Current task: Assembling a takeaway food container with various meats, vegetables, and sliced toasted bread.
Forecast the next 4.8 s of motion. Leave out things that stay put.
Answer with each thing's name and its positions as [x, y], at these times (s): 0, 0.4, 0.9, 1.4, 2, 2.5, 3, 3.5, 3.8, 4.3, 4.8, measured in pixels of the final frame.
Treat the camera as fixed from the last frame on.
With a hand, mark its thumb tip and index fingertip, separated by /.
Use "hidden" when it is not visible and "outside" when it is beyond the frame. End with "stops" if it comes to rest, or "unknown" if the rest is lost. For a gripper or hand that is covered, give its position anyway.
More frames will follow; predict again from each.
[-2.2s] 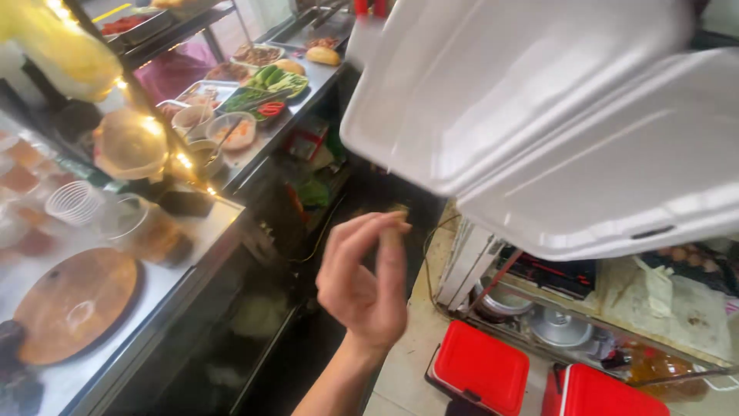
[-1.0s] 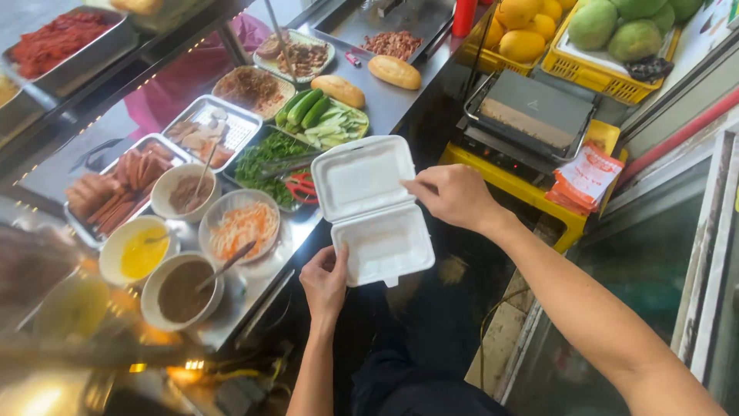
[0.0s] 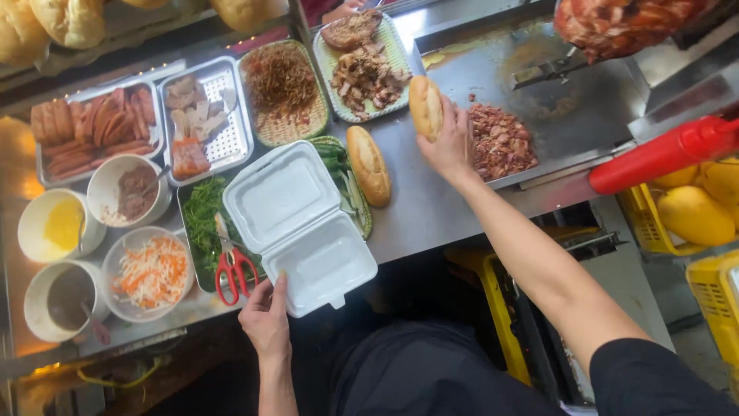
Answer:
white foam clamshell container: [300, 230] [295, 254] [199, 277] [164, 303] [208, 256] [417, 180] [418, 191] stops
long baguette roll: [426, 107] [379, 117] stops
plump baguette roll: [368, 165] [367, 159] [332, 122] stops
red-handled scissors: [230, 260] [230, 260] [230, 260] [194, 241] [286, 263] [463, 204] [449, 208] [422, 217] [431, 234] [446, 215] [447, 204]
pale cucumber slices: hidden hidden hidden hidden hidden hidden hidden [304, 191] [311, 160] [420, 169] [435, 165]
left hand: [280, 279]/[278, 275] [277, 304]/[277, 301] [173, 340]/[178, 336] [120, 370]/[126, 366] [153, 325]/[157, 324] [369, 222]/[365, 218] [355, 229]/[342, 232] [299, 185]/[299, 191] [295, 165]/[296, 157] [396, 173]/[396, 170] [411, 159]/[410, 158]
right hand: [423, 134]/[445, 93] [363, 179]/[380, 131] [289, 170]/[284, 150] [203, 256]/[203, 230] [294, 278]/[291, 252] [451, 230]/[462, 199] [440, 231]/[447, 202] [413, 251]/[422, 216] [425, 262]/[424, 233] [452, 219]/[434, 226] [454, 212]/[440, 222]

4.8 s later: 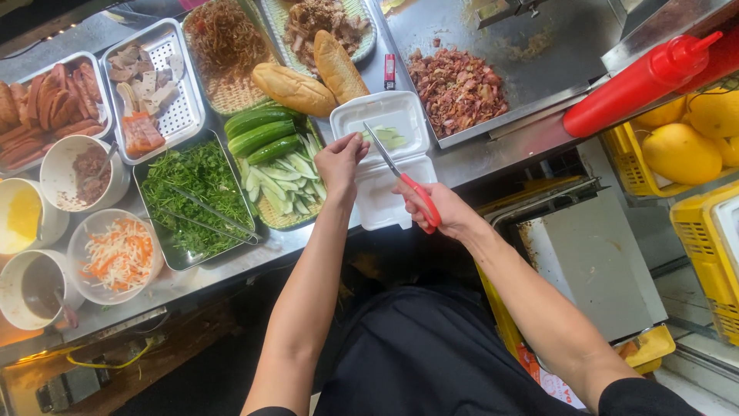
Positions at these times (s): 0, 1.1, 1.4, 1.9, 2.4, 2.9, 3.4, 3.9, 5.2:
white foam clamshell container: [387, 163] [297, 234] [196, 323] [157, 343] [142, 333] [153, 282] [119, 326] [125, 303] [107, 208]
red-handled scissors: [402, 177] [477, 111] stops
metal tongs: [211, 214] [211, 214] [180, 225] [99, 255] [92, 253] [33, 305] [90, 259] [2, 299] [133, 54]
pale cucumber slices: [385, 138] [231, 245] [102, 348] [40, 378] [23, 372] [26, 331] [5, 370] [6, 338] [16, 203]
pinch of shredded carrot and radish: hidden hidden hidden hidden [25, 282] outside outside outside outside
left hand: [358, 134]/[359, 133] [199, 282]/[195, 267] [63, 399]/[66, 381] outside/[26, 401] outside/[6, 391] outside/[7, 335] outside outside outside
right hand: [406, 185]/[395, 196] [327, 176]/[332, 159] [191, 250]/[191, 217] [105, 272]/[95, 248] [96, 270]/[91, 254] [34, 329]/[24, 299] [92, 276]/[82, 258] outside [132, 71]/[139, 54]

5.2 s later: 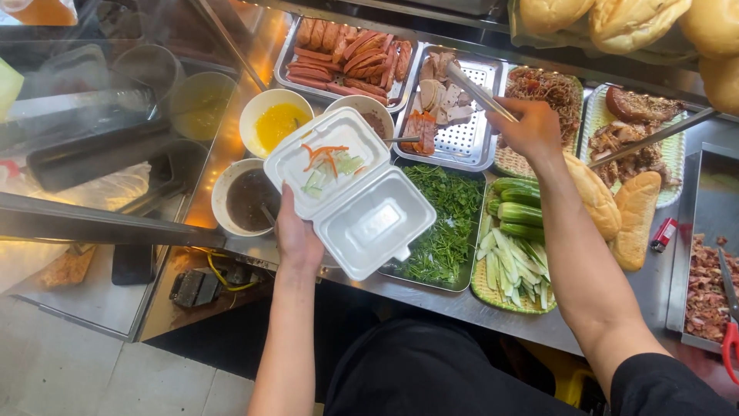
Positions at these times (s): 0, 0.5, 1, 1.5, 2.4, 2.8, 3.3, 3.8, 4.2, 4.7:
white foam clamshell container: [351, 194] [359, 190] [298, 205] [296, 207] [450, 266] [584, 334] [588, 323] stops
red-handled scissors: [732, 318] [732, 318] [732, 318] [732, 318] [732, 318] [732, 318] [732, 318] [732, 318] [732, 318] outside
metal tongs: [483, 95] [353, 172] [335, 82] [336, 48] [571, 194] outside outside outside outside outside
pale cucumber slices: [331, 173] [321, 177] [257, 196] [252, 192] [451, 243] [605, 321] hidden hidden hidden hidden
pinch of shredded carrot and radish: [324, 154] [320, 158] [242, 178] [239, 174] [454, 215] [610, 297] [635, 303] stops
brown rectangular meat slice: [450, 69] [314, 143] [244, 199] [240, 196] [442, 237] [602, 312] [632, 319] stops
pink sausage strips: hidden hidden hidden [326, 48] [509, 130] [722, 304] [673, 328] [627, 320] [625, 317] [640, 316]
left hand: [284, 186]/[309, 166] [291, 183]/[310, 158] [208, 222]/[228, 190] [200, 220]/[225, 189] [398, 227]/[424, 222] [575, 292]/[581, 284] [648, 319]/[634, 281] [627, 316]/[609, 310] [617, 312]/[602, 298] [629, 310]/[623, 303]
right hand: [488, 117]/[495, 102] [416, 200]/[415, 174] [376, 88]/[359, 72] [385, 48]/[363, 30] [583, 227]/[593, 197] outside outside outside outside outside

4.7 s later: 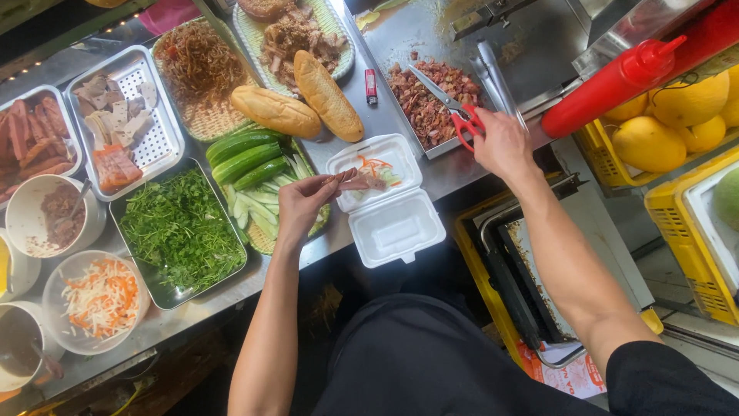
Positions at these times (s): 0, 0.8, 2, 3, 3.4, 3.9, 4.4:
white foam clamshell container: [385, 199] [385, 199] [385, 199] [337, 208] [329, 212] [319, 204] [327, 190]
red-handled scissors: [455, 107] [445, 204] [416, 201] [392, 166] [379, 194] stops
metal tongs: [499, 87] [499, 87] [499, 87] [499, 87] [480, 89] [353, 83] [340, 112]
brown rectangular meat slice: [367, 181] [367, 181] [367, 181] [313, 182] [299, 189] [284, 184] [288, 178]
pink sausage strips: [350, 179] [364, 145] [373, 153] [322, 168] [308, 175] [294, 171] [295, 163]
left hand: [333, 182]/[337, 177] [346, 154]/[349, 147] [365, 166]/[354, 161] [293, 210]/[281, 192] [281, 218]/[269, 201] [267, 214]/[257, 196] [273, 205]/[261, 188]
right hand: [479, 135]/[478, 109] [459, 205]/[437, 217] [419, 214]/[409, 221] [408, 175]/[410, 174] [490, 121]/[512, 113] [385, 97]/[389, 77] [392, 120]/[392, 98]

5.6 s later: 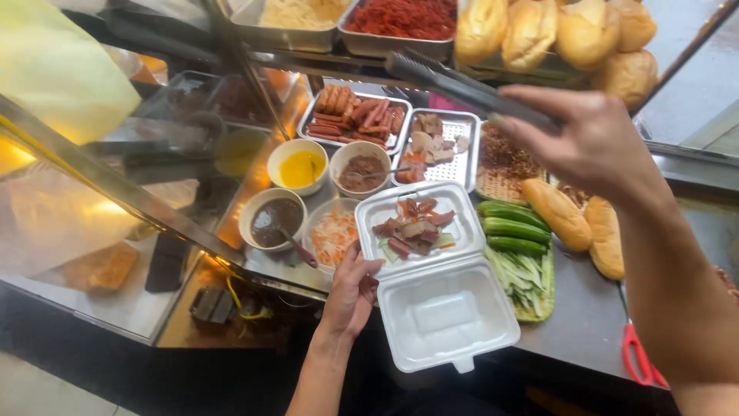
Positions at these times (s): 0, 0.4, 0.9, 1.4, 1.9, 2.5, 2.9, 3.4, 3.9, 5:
white foam clamshell container: [431, 266] [337, 208] [318, 181] [331, 166] [326, 162] [320, 162] [328, 163] [329, 162] [328, 160] [323, 148]
metal tongs: [468, 90] outside outside outside outside outside outside outside outside [354, 89]
pink sausage strips: [418, 225] [323, 169] [312, 142] [321, 130] [315, 127] [312, 128] [320, 129] [322, 127] [323, 125] [319, 110]
clump of pale meat floss: hidden hidden hidden hidden hidden hidden hidden outside outside [309, 121]
left hand: [375, 262]/[374, 233] [287, 204]/[297, 177] [268, 149]/[297, 144] [279, 135]/[307, 129] [273, 132]/[302, 128] [270, 132]/[298, 126] [279, 133]/[289, 145] [281, 131]/[290, 143] [283, 127]/[290, 141] [285, 112]/[303, 106]
right hand: [502, 128]/[505, 96] outside outside outside outside outside outside outside outside [405, 135]/[419, 108]

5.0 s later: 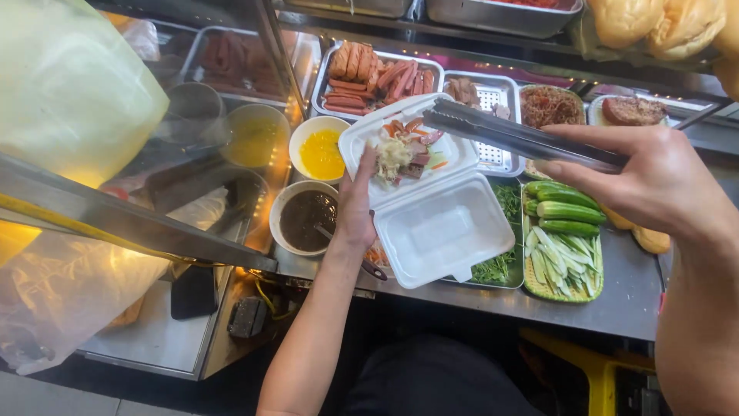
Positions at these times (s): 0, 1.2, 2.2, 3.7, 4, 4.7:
white foam clamshell container: [425, 191] [436, 196] [461, 198] [452, 199] [457, 199] [469, 214]
metal tongs: [520, 139] [588, 78] [545, 13] [565, 164] [577, 161] [703, 77]
pink sausage strips: [406, 141] [425, 142] [454, 145] [434, 145] [444, 145] [458, 161]
clump of pale meat floss: [395, 156] [419, 159] [446, 161] [430, 163] [440, 162] [458, 173]
pinch of red shredded jerky: hidden hidden [477, 20] [462, 143] [470, 144] [485, 166]
left hand: [367, 150]/[380, 137] [395, 162]/[394, 143] [418, 161]/[419, 147] [421, 171]/[410, 150] [427, 174]/[414, 152] [443, 184]/[429, 159]
right hand: [553, 174]/[558, 135] [616, 124]/[626, 76] [573, 27]/outside [603, 195]/[595, 163] [610, 198]/[604, 158] outside

